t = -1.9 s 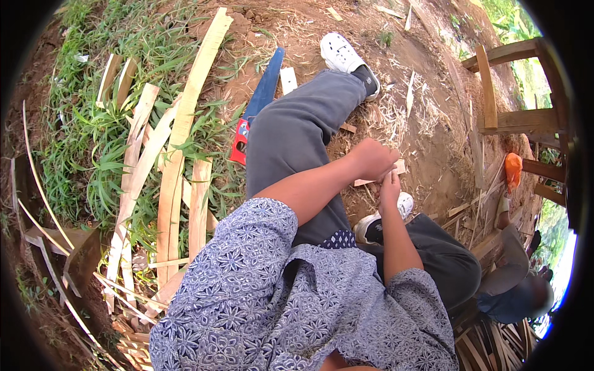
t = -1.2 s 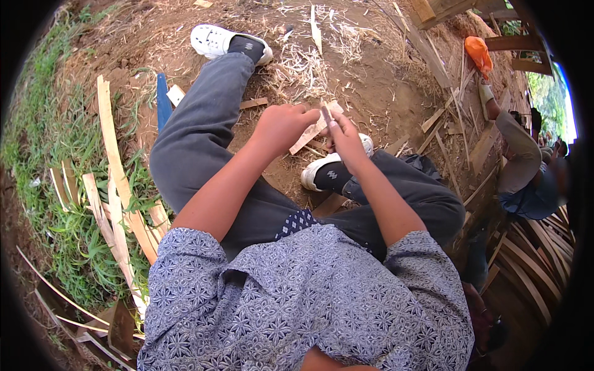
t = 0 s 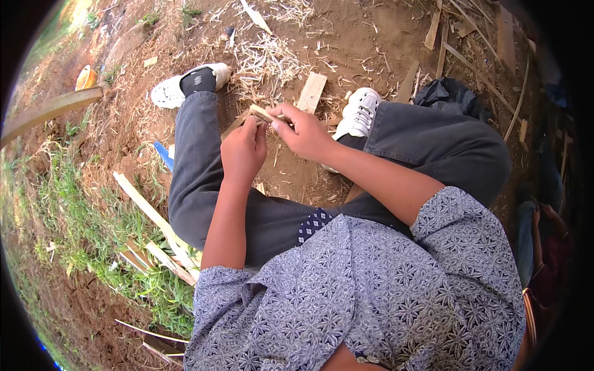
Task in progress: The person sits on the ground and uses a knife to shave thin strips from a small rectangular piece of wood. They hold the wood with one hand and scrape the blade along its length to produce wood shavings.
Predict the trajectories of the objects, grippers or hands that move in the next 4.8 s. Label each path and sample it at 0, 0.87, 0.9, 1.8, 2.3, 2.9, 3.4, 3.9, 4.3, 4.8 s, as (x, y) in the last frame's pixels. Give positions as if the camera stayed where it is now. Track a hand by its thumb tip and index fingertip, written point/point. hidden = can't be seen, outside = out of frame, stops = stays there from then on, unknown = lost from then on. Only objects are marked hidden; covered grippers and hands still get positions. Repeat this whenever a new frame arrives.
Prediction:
small pale scraping knife: (264, 114) (301, 110) (277, 112) (299, 112) (288, 112) (290, 104) (308, 87) (308, 92) (306, 98) (289, 103)
thin wooden stick: (261, 122) (277, 117) (270, 121) (277, 118) (272, 120) (272, 113) (285, 108) (284, 109) (290, 108) (290, 114)
left hand: (266, 124)/(256, 132) (266, 124)/(255, 133) (266, 124)/(255, 133) (265, 121)/(253, 133) (263, 121)/(251, 135) (258, 115)/(257, 105) (270, 114)/(262, 115) (272, 117)/(264, 119) (274, 117)/(266, 119) (278, 122)/(272, 125)
right hand: (278, 126)/(273, 118) (291, 121)/(287, 112) (287, 122)/(283, 112) (301, 117)/(300, 109) (295, 121)/(292, 115) (294, 112)/(294, 106) (315, 94)/(313, 89) (313, 97)/(313, 92) (308, 106)/(310, 99) (293, 112)/(294, 107)

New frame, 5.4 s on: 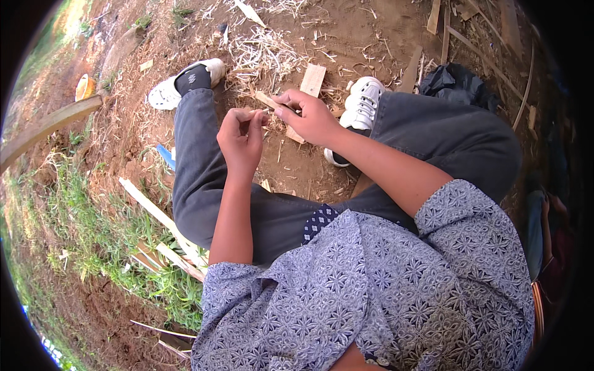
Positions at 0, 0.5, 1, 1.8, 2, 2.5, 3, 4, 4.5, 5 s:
small pale scraping knife: (269, 101) (264, 104) (268, 102) (292, 99) (291, 98) (287, 95) (276, 95) (304, 97) (287, 94) (278, 91)
thin wooden stick: (270, 111) (267, 113) (268, 111) (275, 106) (275, 105) (278, 100) (275, 105) (285, 102) (280, 101) (278, 98)
left hand: (260, 114)/(255, 119) (256, 114)/(252, 118) (255, 113)/(252, 120) (261, 112)/(253, 119) (259, 110)/(254, 117) (262, 103)/(257, 109) (264, 105)/(260, 111) (273, 106)/(266, 108) (266, 105)/(263, 105) (267, 102)/(263, 105)
right hand: (279, 111)/(276, 103) (279, 113)/(277, 105) (277, 115)/(274, 106) (292, 107)/(292, 99) (286, 107)/(284, 99) (293, 105)/(292, 98) (285, 105)/(281, 96) (303, 106)/(303, 98) (295, 108)/(292, 100) (290, 104)/(289, 95)

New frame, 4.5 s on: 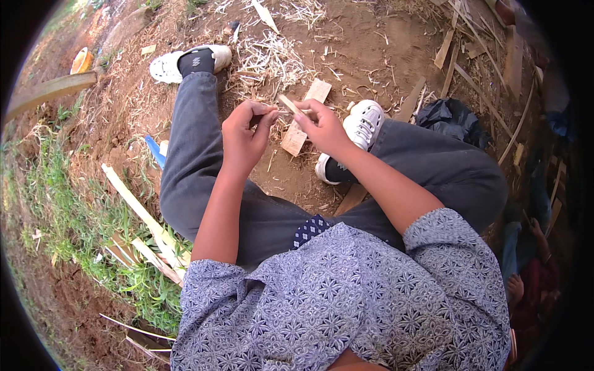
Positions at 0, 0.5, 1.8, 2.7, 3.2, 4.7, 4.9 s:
small pale scraping knife: (291, 105) (283, 101) (305, 107) (329, 97) (310, 110) (293, 115) (275, 120)
thin wooden stick: (287, 112) (285, 109) (294, 110) (308, 137) (293, 140) (287, 135) (275, 139)
left hand: (271, 113)/(269, 113) (274, 111)/(269, 114) (277, 109)/(273, 108) (299, 154)/(288, 151) (293, 163)/(283, 165) (275, 147)/(267, 154) (270, 147)/(262, 152)
right hand: (297, 120)/(294, 112) (293, 115)/(292, 106) (312, 112)/(308, 100) (331, 109)/(330, 96) (316, 120)/(313, 111) (299, 123)/(297, 113) (288, 133)/(287, 120)

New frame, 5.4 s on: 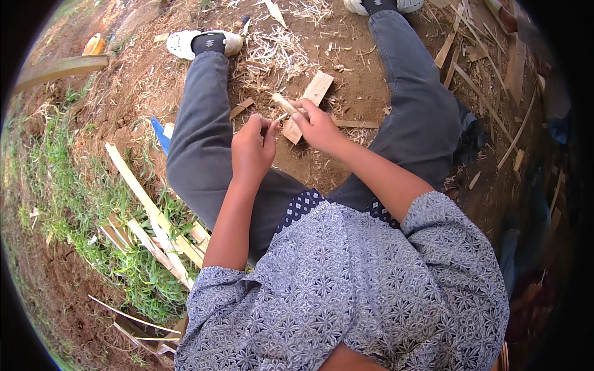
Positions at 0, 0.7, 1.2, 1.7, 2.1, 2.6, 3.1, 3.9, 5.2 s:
small pale scraping knife: (285, 105) (305, 102) (307, 103) (304, 103) (293, 100) (282, 94) (282, 94) (323, 102) (326, 97)
thin wooden stick: (282, 118) (291, 115) (292, 118) (294, 118) (292, 111) (288, 105) (294, 103) (297, 108) (297, 116)
left hand: (276, 124)/(266, 128) (278, 125)/(272, 127) (281, 132)/(273, 133) (285, 132)/(274, 134) (283, 118)/(272, 119) (284, 111)/(276, 109) (272, 113)/(277, 109) (270, 116)/(270, 111) (290, 142)/(290, 141)
right hand: (297, 117)/(292, 109) (310, 110)/(310, 104) (310, 111)/(309, 104) (311, 110)/(309, 105) (304, 109)/(301, 102) (296, 105)/(293, 97) (294, 107)/(290, 96) (327, 109)/(326, 101) (329, 105)/(329, 96)

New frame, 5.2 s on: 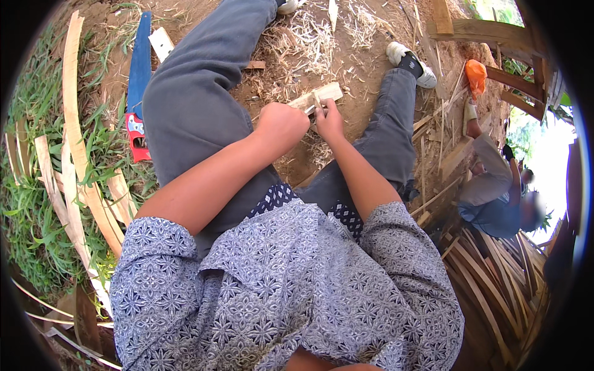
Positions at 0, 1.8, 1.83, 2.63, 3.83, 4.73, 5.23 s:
small pale scraping knife: (317, 103) (312, 99) (305, 99) (295, 100) (317, 99) (295, 99) (297, 96)
thin wooden stick: (310, 109) (301, 105) (298, 106) (293, 105) (305, 105) (294, 106) (296, 105)
left hand: (289, 128)/(288, 127) (287, 110)/(276, 113) stops
right hand: (317, 110)/(321, 103) (311, 108)/(314, 102) (308, 110)/(311, 103) stops

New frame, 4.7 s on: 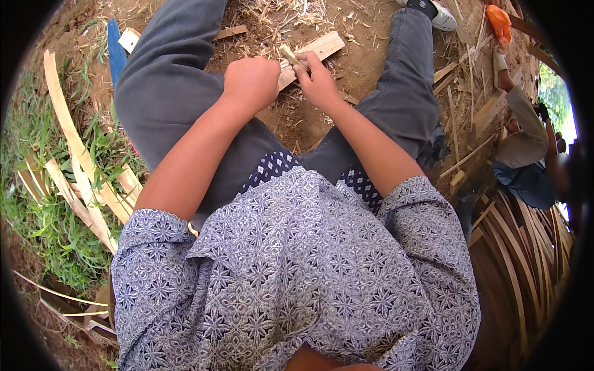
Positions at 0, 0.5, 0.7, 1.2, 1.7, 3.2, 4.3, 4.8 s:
small pale scraping knife: (291, 57) (292, 54) (311, 53) (317, 52) (308, 54) (287, 58) stops
thin wooden stick: (284, 64) (286, 63) (294, 60) (297, 60) (292, 62) (281, 65) stops

